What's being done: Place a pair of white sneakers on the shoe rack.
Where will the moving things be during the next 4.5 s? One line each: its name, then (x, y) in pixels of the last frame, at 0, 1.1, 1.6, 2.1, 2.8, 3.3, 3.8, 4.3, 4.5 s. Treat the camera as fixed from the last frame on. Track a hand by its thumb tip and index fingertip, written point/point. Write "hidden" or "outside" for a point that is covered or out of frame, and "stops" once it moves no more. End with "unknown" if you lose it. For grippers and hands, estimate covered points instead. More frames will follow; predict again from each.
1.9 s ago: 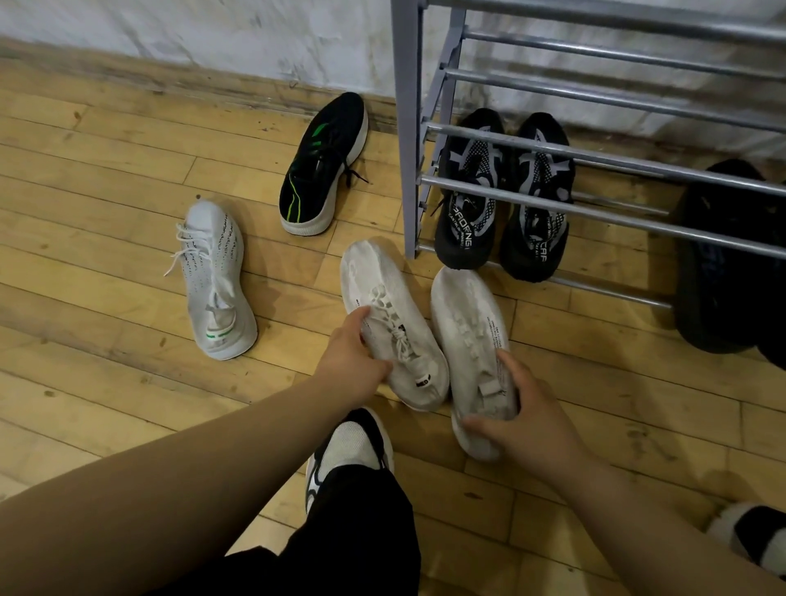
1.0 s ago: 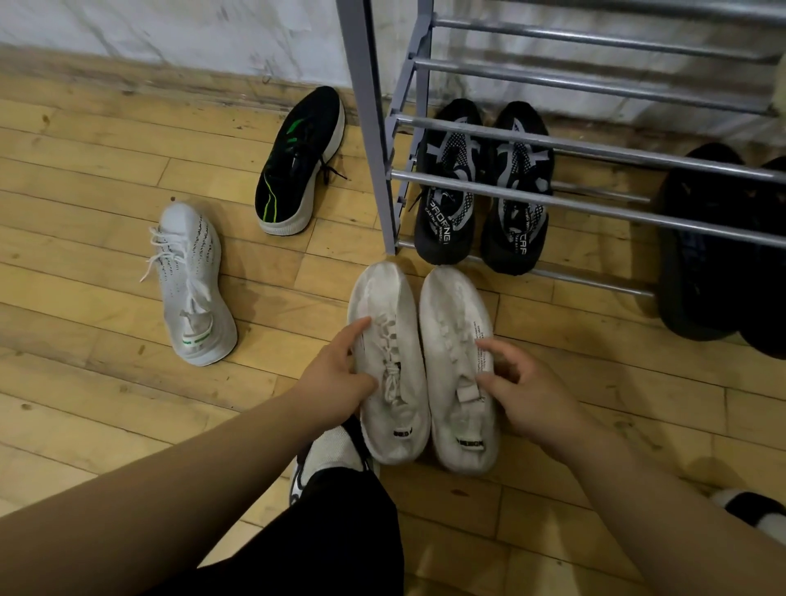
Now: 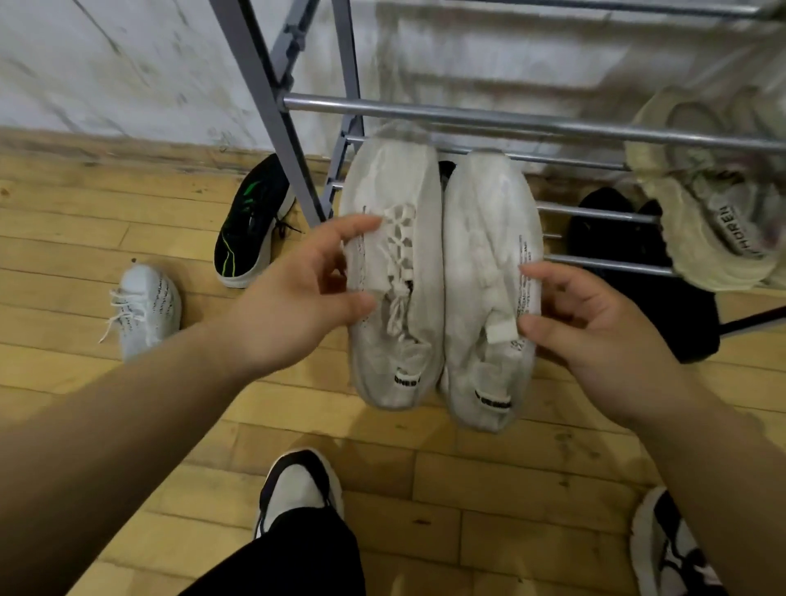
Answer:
off-white sneaker with black heel lettering: (393, 270) (382, 162) (392, 170) stops
off-white sneaker with black heel lettering: (491, 289) (458, 177) (537, 172) stops
white knit sneaker with green heel stripe: (147, 313) (147, 313) (147, 313) (133, 332) hidden hidden hidden hidden hidden
left hand: (374, 301)/(380, 225) (400, 242)/(370, 163) (290, 339)/(247, 278) (190, 380)/(145, 339) (77, 584)/(199, 389) unknown
right hand: (521, 323)/(519, 271) (497, 166)/(493, 142) (404, 298)/(413, 249) (237, 381)/(240, 322) (517, 505)/(392, 194) unknown

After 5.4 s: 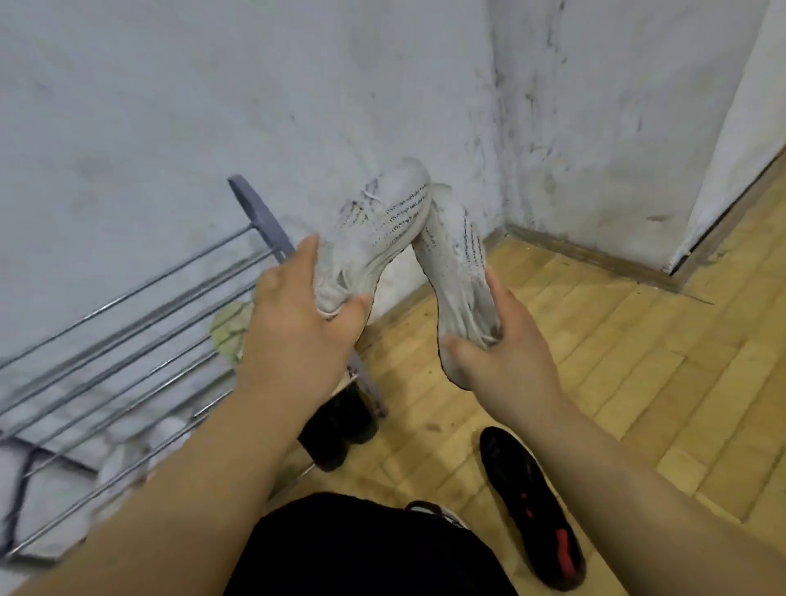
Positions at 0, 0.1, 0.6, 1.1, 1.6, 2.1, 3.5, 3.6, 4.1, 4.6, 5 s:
white knit sneaker with green heel stripe: (368, 236) (250, 205) outside outside outside (10, 401) (23, 530) (26, 523) (40, 486) (25, 486) (25, 487)
white knit sneaker with green heel stripe: (458, 283) (359, 241) outside (36, 354) (26, 372) (79, 360) (91, 483) (92, 475) (100, 443) (86, 446) (84, 447)
left hand: (364, 293)/(314, 230) (264, 283)/(182, 220) outside (39, 406)/outside (31, 450)/outside (2, 439)/outside (4, 583)/(0, 533) (7, 569)/(4, 524) (6, 517)/(2, 483) (38, 529)/(8, 491) (21, 534)/outside
right hand: (449, 331)/(491, 264) (371, 300)/(414, 222) (13, 343)/(34, 246) (74, 389)/(107, 308) (45, 389)/(97, 312) (135, 378)/(132, 332) (127, 496)/(117, 446) (123, 489)/(118, 438) (124, 455)/(115, 414) (85, 463)/(108, 414) (92, 490)/(97, 428)

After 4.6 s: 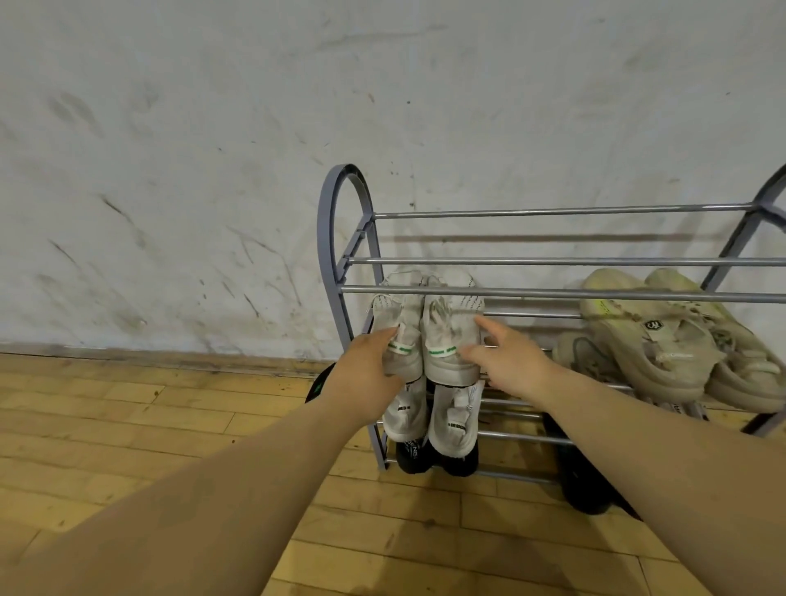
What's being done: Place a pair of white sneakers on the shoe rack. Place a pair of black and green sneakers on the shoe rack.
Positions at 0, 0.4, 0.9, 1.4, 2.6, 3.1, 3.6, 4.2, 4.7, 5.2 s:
black and green sneaker: (319, 383) (319, 383) (319, 383) (319, 383) (306, 486) (690, 494) outside hidden hidden hidden
left hand: (400, 373)/(392, 323) (389, 367)/(375, 328) (320, 441)/(311, 392) (308, 485)/(310, 442) (324, 576)/(331, 513) (589, 530)/(675, 440) outside outside outside outside
right hand: (457, 348)/(476, 312) (450, 375)/(466, 319) (388, 447)/(383, 407) (334, 509)/(338, 478) (395, 542)/(387, 482) outside/(706, 435) outside outside unknown

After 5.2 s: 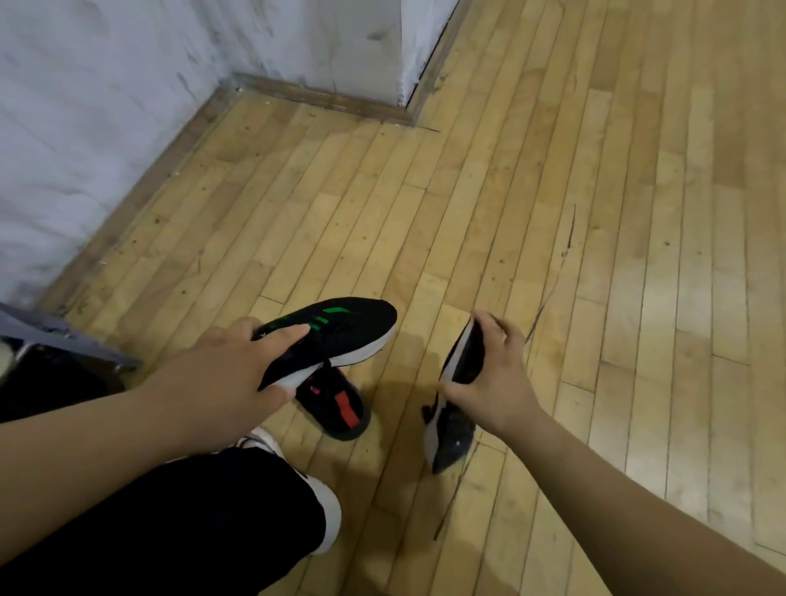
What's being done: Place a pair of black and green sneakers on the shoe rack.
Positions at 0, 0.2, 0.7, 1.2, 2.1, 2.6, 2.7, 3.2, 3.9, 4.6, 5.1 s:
black and green sneaker: (324, 337) (304, 321) (314, 331) (309, 322) (272, 328) (271, 332) (269, 333) (179, 273) hidden hidden hidden
black and green sneaker: (456, 396) (452, 356) (455, 376) (407, 355) (425, 349) (410, 418) (408, 412) (353, 326) hidden outside outside
left hand: (294, 380)/(306, 313) (281, 362)/(284, 300) (286, 371)/(292, 305) (283, 363)/(288, 296) (251, 363)/(259, 303) (249, 364)/(255, 303) (248, 365)/(254, 303) (154, 308)/(139, 228) unknown
right hand: (440, 384)/(476, 314) (468, 388)/(499, 333) (476, 357)/(483, 342) (416, 435)/(419, 400) (438, 342)/(442, 320) (406, 435)/(423, 373) (411, 467)/(420, 391) (333, 372)/(366, 300) unknown

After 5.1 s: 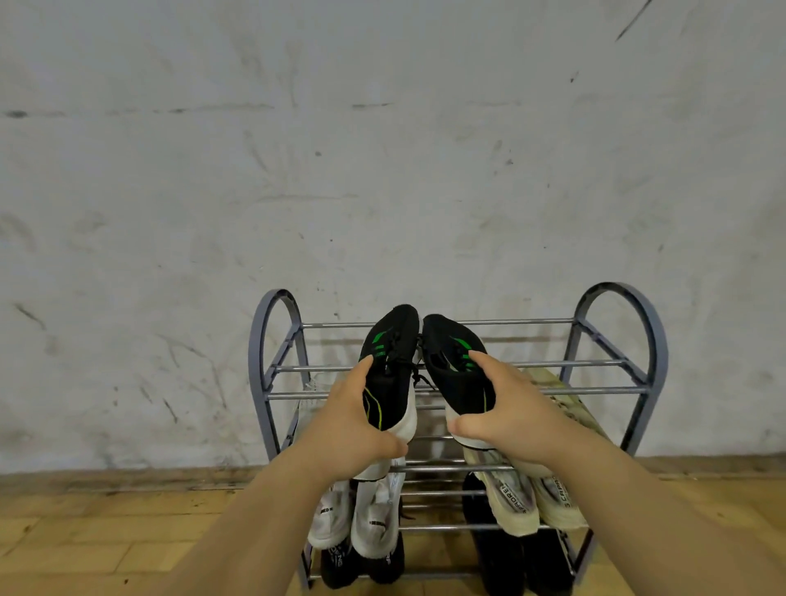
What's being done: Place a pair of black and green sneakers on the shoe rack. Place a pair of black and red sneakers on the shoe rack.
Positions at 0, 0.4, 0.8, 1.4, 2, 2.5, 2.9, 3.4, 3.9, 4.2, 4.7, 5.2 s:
black and green sneaker: (391, 372) (390, 374) (391, 376) (339, 339) (306, 357) stops
black and green sneaker: (458, 375) (464, 376) (464, 377) (401, 355) (362, 346) stops
left hand: (408, 450)/(375, 353) (413, 452)/(380, 367) (409, 451)/(381, 372) (358, 400)/(323, 331) (314, 385)/(286, 355) (296, 404)/(275, 359) (297, 417)/(259, 372) (474, 553)/(466, 468) outside/(661, 574) outside outside/(581, 527) outside
right hand: (446, 425)/(466, 348) (460, 437)/(474, 359) (467, 429)/(479, 366) (409, 388)/(418, 345) (361, 371)/(376, 336) (360, 386)/(379, 345) (390, 412)/(395, 371) (575, 572)/(554, 504) outside outside outside outside/(48, 587)

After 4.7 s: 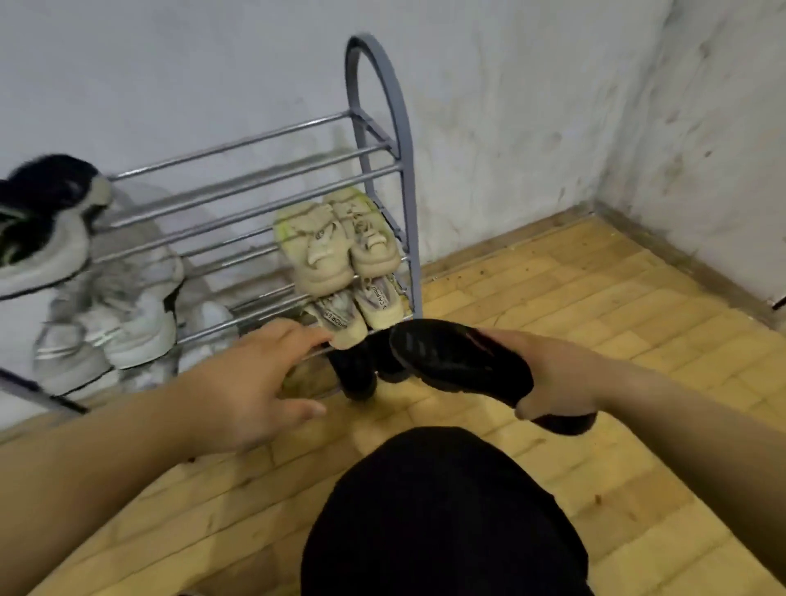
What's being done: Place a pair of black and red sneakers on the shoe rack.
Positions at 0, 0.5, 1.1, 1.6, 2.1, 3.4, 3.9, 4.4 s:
black and red sneaker: (489, 371) hidden outside outside outside (249, 185) (243, 185) (197, 165)
black and red sneaker: hidden hidden outside outside outside (146, 210) (109, 226) (134, 205)

